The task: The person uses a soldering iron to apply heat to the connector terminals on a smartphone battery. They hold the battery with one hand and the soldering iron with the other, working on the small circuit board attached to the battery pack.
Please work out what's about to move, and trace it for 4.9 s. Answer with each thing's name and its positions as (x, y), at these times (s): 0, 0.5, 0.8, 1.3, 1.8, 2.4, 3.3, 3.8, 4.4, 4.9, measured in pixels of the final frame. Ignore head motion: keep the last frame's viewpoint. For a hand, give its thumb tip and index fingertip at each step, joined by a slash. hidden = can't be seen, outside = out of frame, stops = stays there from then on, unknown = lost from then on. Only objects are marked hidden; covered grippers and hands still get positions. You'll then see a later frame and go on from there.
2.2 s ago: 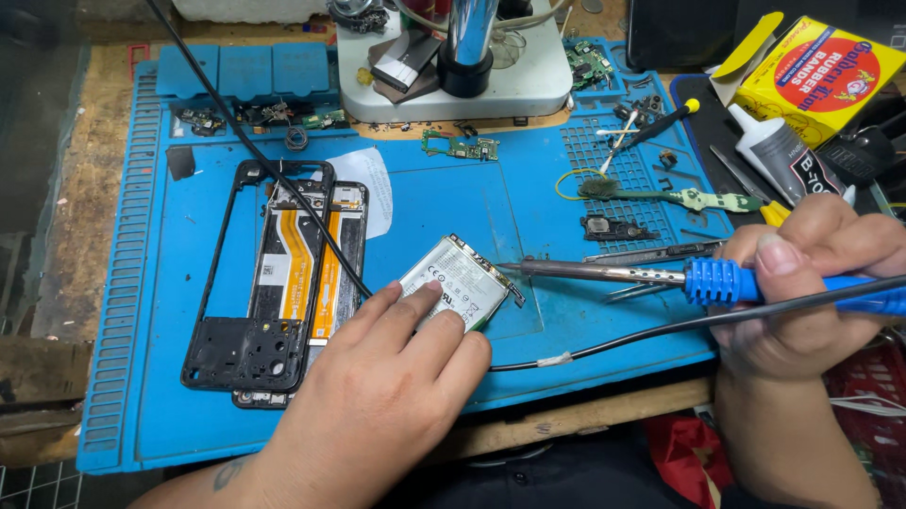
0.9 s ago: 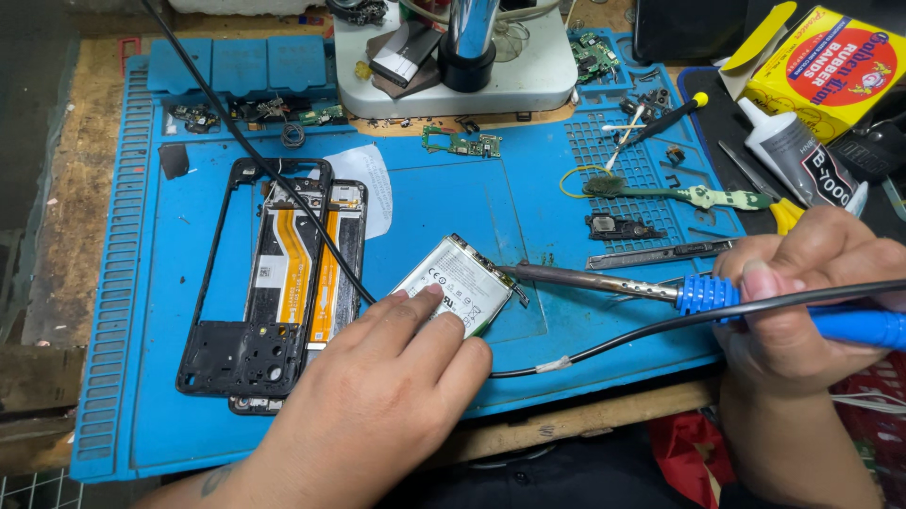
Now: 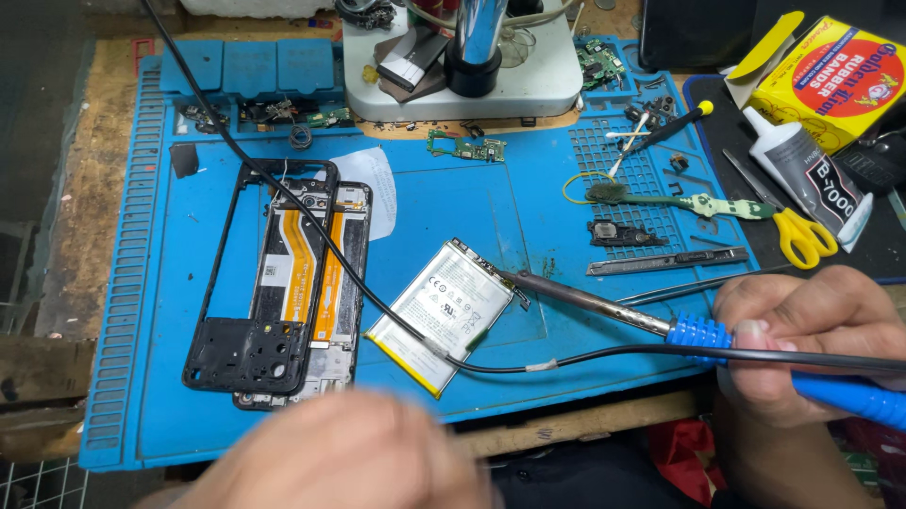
blue-handled soldering iron: (698, 338) (695, 339) (702, 337) (698, 342) (693, 348) (701, 354) (711, 362) (740, 338) (714, 401) (713, 344)
small yellow lump of rosin flux: (371, 73) (371, 73) (371, 73) (371, 73) (371, 73) (371, 73) (371, 73) (415, 151) (473, 254) (489, 257)
right hand: (742, 337)/(789, 341) (739, 333)/(781, 342) (744, 332)/(778, 348) (740, 331)/(782, 346) (728, 344)/(765, 360) (733, 352)/(768, 371) (744, 418)/(751, 374) (803, 355)/(801, 352) (750, 444)/(756, 409) (769, 335)/(835, 344)

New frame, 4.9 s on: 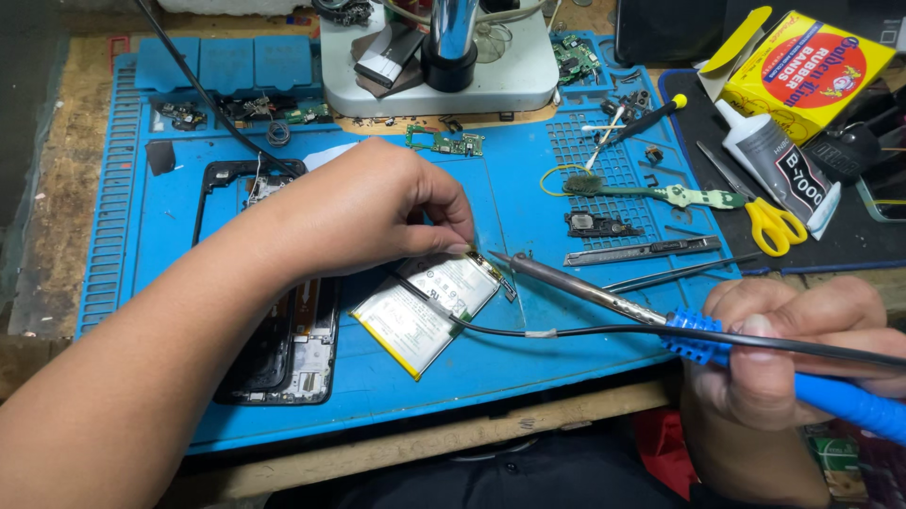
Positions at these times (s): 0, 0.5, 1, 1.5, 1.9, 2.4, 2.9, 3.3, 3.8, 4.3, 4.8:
blue-handled soldering iron: (697, 338) (687, 340) (677, 340) (678, 340) (678, 340) (681, 338) (686, 340) (680, 358) (706, 369) (703, 300) (696, 294)
silver smartphone battery: (428, 310) (428, 310) (428, 310) (428, 310) (428, 310) (428, 310) (428, 310) (431, 300) (441, 304) (454, 302) (455, 299)
small yellow lump of rosin flux: (473, 253) (480, 254) (481, 256) (482, 253) (463, 209) (400, 137) (337, 66) stops
left hand: (457, 258)/(465, 240) (465, 257)/(463, 244) (469, 257)/(469, 245) (470, 256)/(471, 241) (448, 209)/(445, 198) (313, 71)/(314, 63) (343, 172)/(339, 145) (443, 376)/(425, 279) (426, 396)/(412, 312) (481, 396)/(448, 320) (471, 382)/(462, 306)
right hand: (750, 328)/(814, 336) (737, 333)/(794, 339) (732, 324)/(786, 329) (733, 325)/(790, 330) (731, 321)/(789, 330) (743, 325)/(789, 333) (749, 327)/(794, 337) (712, 379)/(763, 377) (736, 422)/(736, 383) (771, 282)/(800, 296) (753, 272)/(794, 281)

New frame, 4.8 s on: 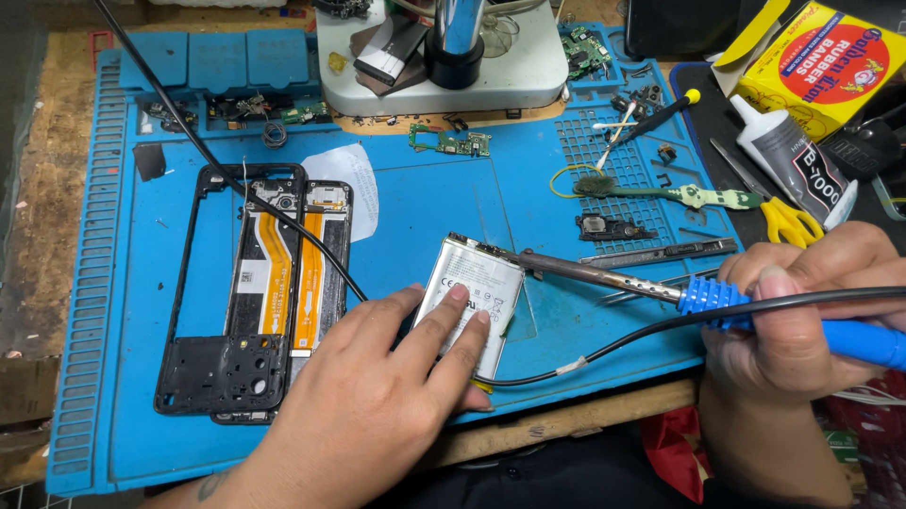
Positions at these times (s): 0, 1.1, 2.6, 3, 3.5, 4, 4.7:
blue-handled soldering iron: (713, 301) (735, 323) (771, 304) (761, 305) (748, 306) (741, 306) (735, 307)
silver smartphone battery: (467, 308) (494, 335) (501, 349) stops
left hand: (485, 395)/(475, 316) (456, 395)/(483, 332) (465, 400)/(486, 361) stops
right hand: (776, 281)/(817, 290) (813, 320)/(811, 330) (847, 276)/(840, 287) (840, 275)/(841, 281) (819, 278)/(830, 280) (808, 279)/(825, 298) (791, 276)/(813, 286)

